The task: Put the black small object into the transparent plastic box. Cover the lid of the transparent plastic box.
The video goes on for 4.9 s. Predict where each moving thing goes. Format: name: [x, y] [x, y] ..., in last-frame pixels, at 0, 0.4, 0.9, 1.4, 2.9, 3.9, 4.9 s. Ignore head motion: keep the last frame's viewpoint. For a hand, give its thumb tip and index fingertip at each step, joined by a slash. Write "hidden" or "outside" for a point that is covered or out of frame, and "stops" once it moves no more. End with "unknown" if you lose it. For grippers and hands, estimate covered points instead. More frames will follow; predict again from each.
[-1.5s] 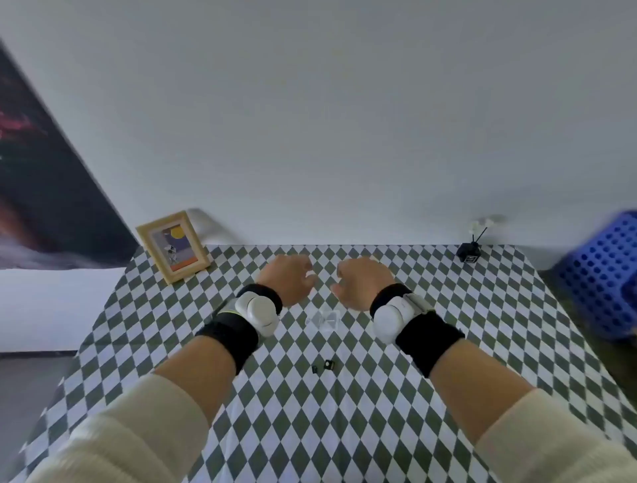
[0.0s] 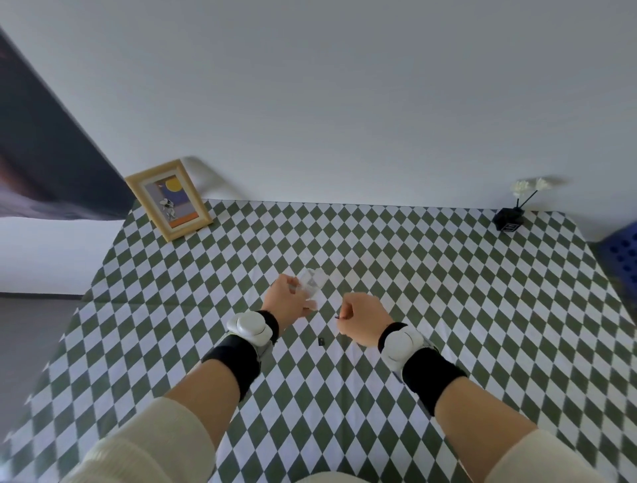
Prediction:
transparent plastic box: [310, 286] [321, 295] [328, 289] [321, 281] [298, 287] [303, 283] [310, 290]
small black square object: [337, 315] [333, 305] [329, 300] [319, 290] [303, 294] hidden hidden
small black narrow object: [321, 342] [321, 342] [321, 342] [321, 342] [331, 298] [307, 300] hidden
left hand: [305, 292]/[300, 286] [322, 301]/[312, 294] [327, 301]/[325, 292] [321, 299]/[318, 286] [300, 296]/[302, 287] [306, 291]/[309, 286] [306, 298]/[314, 281]
right hand: [345, 318]/[348, 323] [338, 312]/[338, 310] [334, 298]/[331, 297] [328, 289]/[330, 289] [336, 305]/[333, 304] [314, 297]/[305, 300] [317, 289]/[322, 282]

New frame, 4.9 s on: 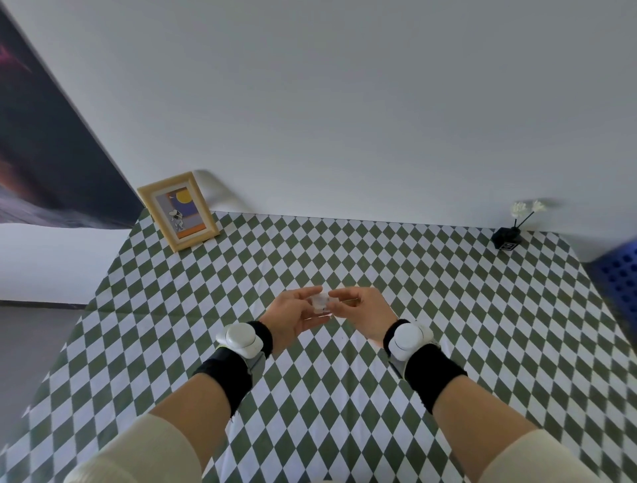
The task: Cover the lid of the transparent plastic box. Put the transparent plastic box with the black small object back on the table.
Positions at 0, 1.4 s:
transparent plastic box: [320, 303] [338, 265]
left hand: [314, 311]/[321, 294] [323, 272]/[325, 259]
right hand: [325, 303]/[330, 296] [339, 272]/[345, 263]

